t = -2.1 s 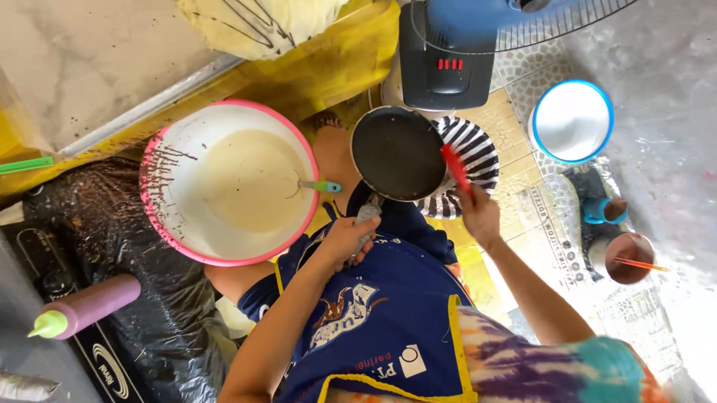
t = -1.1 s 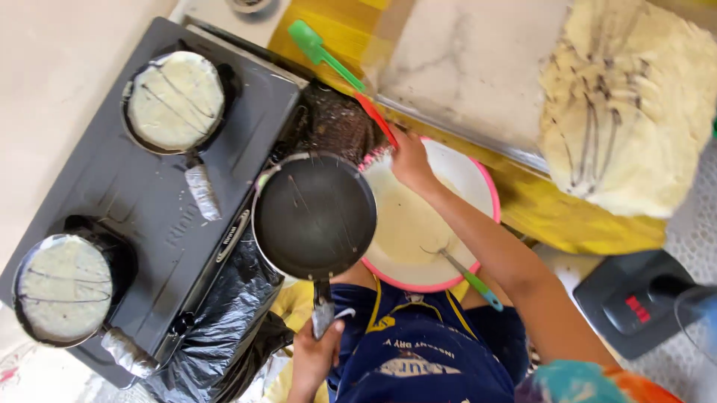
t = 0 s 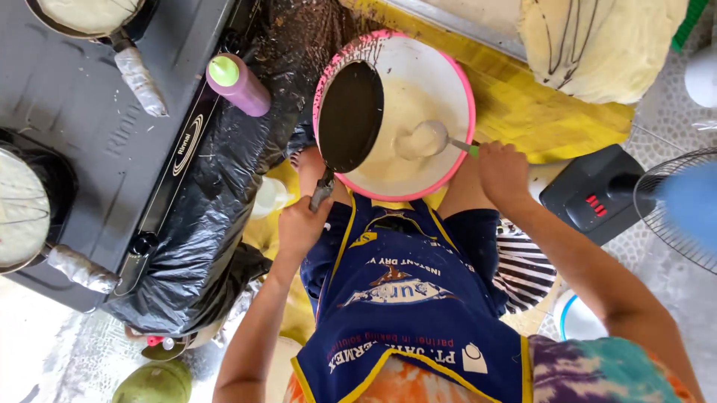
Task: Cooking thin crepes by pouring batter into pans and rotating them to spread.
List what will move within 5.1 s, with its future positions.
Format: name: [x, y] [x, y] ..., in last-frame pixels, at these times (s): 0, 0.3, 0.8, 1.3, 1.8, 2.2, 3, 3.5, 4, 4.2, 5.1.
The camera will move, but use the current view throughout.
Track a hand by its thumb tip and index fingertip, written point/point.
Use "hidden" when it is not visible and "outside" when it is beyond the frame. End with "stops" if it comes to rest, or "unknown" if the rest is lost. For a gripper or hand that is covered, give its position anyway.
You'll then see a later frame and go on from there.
black crepe pan with wrapped handle: [351, 116] [370, 114] [358, 98] [359, 89] [408, 118] [421, 124] [386, 113] [387, 119] [415, 120] [412, 120] [398, 127]
metal ladle with green handle: [454, 142] [466, 145] [442, 115] [430, 103] [446, 121] [462, 121] [443, 168] [445, 120] [448, 104] [452, 105] [431, 171]
left hand: [331, 201]/[312, 214] [336, 185]/[315, 193] [340, 167]/[339, 187] [362, 183]/[369, 195] [376, 163]/[374, 185] [383, 189]/[372, 206] [345, 193]/[320, 199] [358, 191]/[356, 207] [377, 196]/[376, 213] [377, 194]/[376, 211] [344, 193]/[328, 201]
right hand: [489, 162]/[489, 157] [517, 173]/[519, 156] [497, 161]/[494, 135] [494, 155]/[489, 128] [489, 170]/[494, 145] [498, 170]/[507, 147] [467, 190]/[477, 184] [485, 172]/[493, 146] [486, 157]/[490, 130] [488, 156]/[499, 131] [461, 193]/[461, 181]

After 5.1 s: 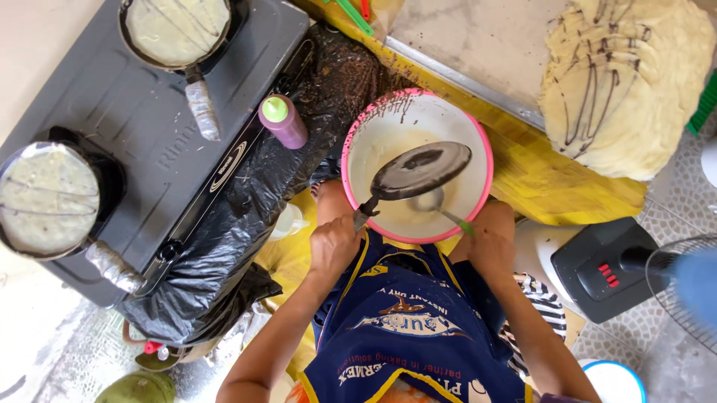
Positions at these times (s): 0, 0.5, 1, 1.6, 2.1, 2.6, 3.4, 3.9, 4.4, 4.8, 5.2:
black crepe pan with wrapped handle: [421, 170] [400, 163] [354, 86] [175, 11] [180, 17] stops
black crepe pan with wrapped handle: [176, 25] [176, 25] outside [411, 17] outside outside [309, 24] [199, 157] [363, 151] [408, 151] [379, 145]
metal ladle with green handle: [446, 214] [460, 219] stops
chocolate squeeze bottle with green cap: [283, 122] [283, 122] [283, 122] [283, 122] [283, 122] [283, 122] [283, 122] [287, 110] [417, 187] [447, 192] [460, 140]
thin crepe with chocolate stripes: [177, 23] [177, 23] outside [409, 15] outside outside [617, 15] stops
left hand: [363, 223]/[347, 229] [380, 226]/[373, 234] [334, 187]/[335, 201] [203, 84]/[219, 102] unknown
right hand: [474, 239]/[474, 228] [401, 225]/[399, 210] [165, 50]/[165, 70] [464, 119]/[437, 105] [621, 100]/[640, 82] [670, 60]/[697, 10] [394, 120]/[385, 149] [272, 134]/[299, 86] [401, 203]/[400, 161] [437, 200]/[444, 158] [426, 142]/[450, 110]

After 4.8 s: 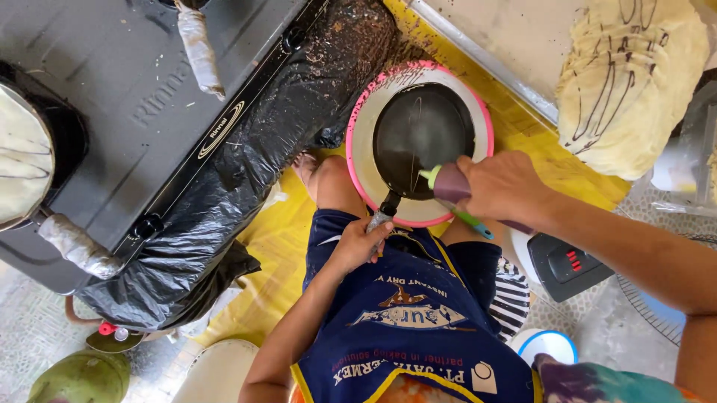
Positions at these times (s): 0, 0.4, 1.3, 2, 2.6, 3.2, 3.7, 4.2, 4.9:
black crepe pan with wrapped handle: [423, 141] [401, 133] [209, 77] [486, 129] [553, 207] [303, 128] [371, 142] [396, 133] [402, 122]
metal ladle with green handle: [466, 218] [466, 218] [466, 218] [466, 218] [466, 218] [466, 218] [439, 200] [479, 179] [480, 157]
red silicone spatula: hidden hidden outside [532, 171] [559, 252] outside outside stops
chocolate squeeze bottle with green cap: [468, 190] [495, 140] hidden [286, 83] stops
left hand: [390, 223]/[386, 236] [366, 223]/[362, 241] [291, 207]/[301, 222] [430, 202]/[418, 215] [460, 254]/[448, 269] [322, 241]/[323, 253] [352, 233]/[340, 250] [359, 212]/[335, 221] [374, 185]/[366, 202]
right hand: [459, 198]/[467, 154] [462, 139]/[484, 105] outside [543, 194]/[546, 183] [552, 271]/[554, 266] [398, 5]/outside [477, 249]/[461, 242] [519, 205]/[520, 195] [533, 208]/[532, 183]

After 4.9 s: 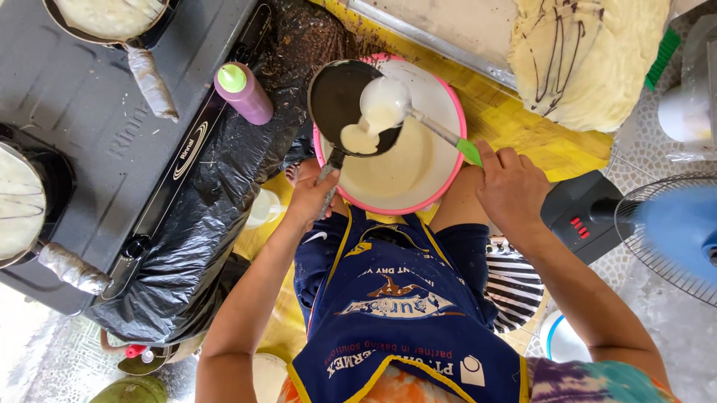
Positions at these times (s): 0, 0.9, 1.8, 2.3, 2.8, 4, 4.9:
black crepe pan with wrapped handle: [354, 109] [396, 114] [414, 133] [402, 128] [388, 132] [13, 175] outside
black crepe pan with wrapped handle: [15, 204] [15, 204] [15, 204] [15, 204] [15, 204] [45, 55] outside
metal ladle with green handle: [437, 129] [433, 134] [454, 122] [428, 185] [417, 189] [431, 203] [431, 203]
thin crepe with chocolate stripes: [15, 204] [15, 204] [15, 204] [15, 204] [15, 204] outside outside
left hand: [338, 173]/[336, 191] [370, 171]/[372, 192] [375, 202]/[372, 217] [340, 199]/[328, 205] [329, 196]/[328, 198] [101, 247]/[130, 249] unknown
right hand: [488, 167]/[480, 142] [473, 171]/[476, 149] [489, 166]/[499, 145] [452, 194]/[456, 187] [432, 205]/[444, 199] [198, 163]/[181, 169] [580, 53]/[587, 48]

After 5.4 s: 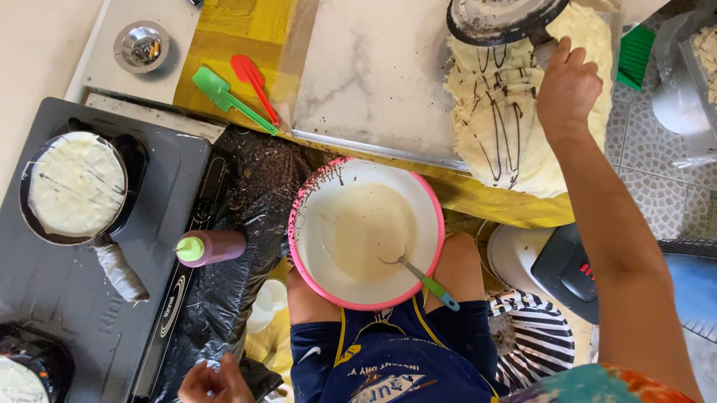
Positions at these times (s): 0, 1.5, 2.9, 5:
black crepe pan with wrapped handle: [504, 17] [251, 221] [327, 249] [351, 237]
chocolate squeeze bottle with green cap: [212, 247] [212, 247] [375, 295] [204, 245]
thin crepe with chocolate stripes: hidden [521, 43] [421, 137] hidden
left hand: [227, 355]/[204, 367] [313, 313]/[311, 308] [325, 345]/[324, 358] [344, 359]/[334, 364]
right hand: [556, 81]/[572, 36] [523, 45]/[510, 40] [353, 327]/[353, 274] [519, 320]/[530, 307]

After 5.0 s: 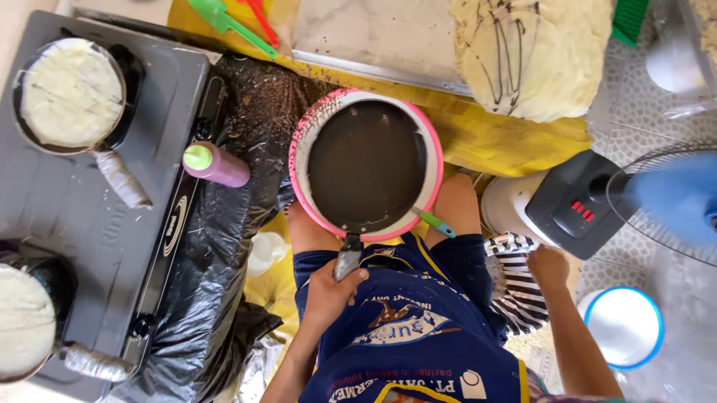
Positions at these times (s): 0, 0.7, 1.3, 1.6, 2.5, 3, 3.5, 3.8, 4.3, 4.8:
black crepe pan with wrapped handle: [366, 166] [313, 191] [329, 174] [337, 171] [332, 155] [368, 158] [388, 170] [399, 159] [367, 148] [358, 169]
metal ladle with green handle: [428, 218] [415, 210] [433, 182] [431, 187] [394, 154] [403, 162] [438, 149] [427, 141] [433, 163] [418, 206]
left hand: [364, 271]/[354, 277] [326, 274]/[316, 291] [320, 256]/[300, 269] [324, 242]/[309, 258] [343, 240]/[352, 249] [352, 217]/[356, 236] [367, 248]/[363, 258] [393, 253]/[389, 257] [362, 231]/[357, 237] [309, 239]/[302, 246]
right hand: [522, 258]/[532, 246] [424, 218]/[430, 219] [469, 191]/[467, 185] [483, 206]/[474, 188] [454, 183]/[434, 168] [461, 196]/[444, 177] [481, 195]/[477, 171] [487, 187]/[470, 166] [477, 201]/[483, 178] [446, 204]/[444, 208]

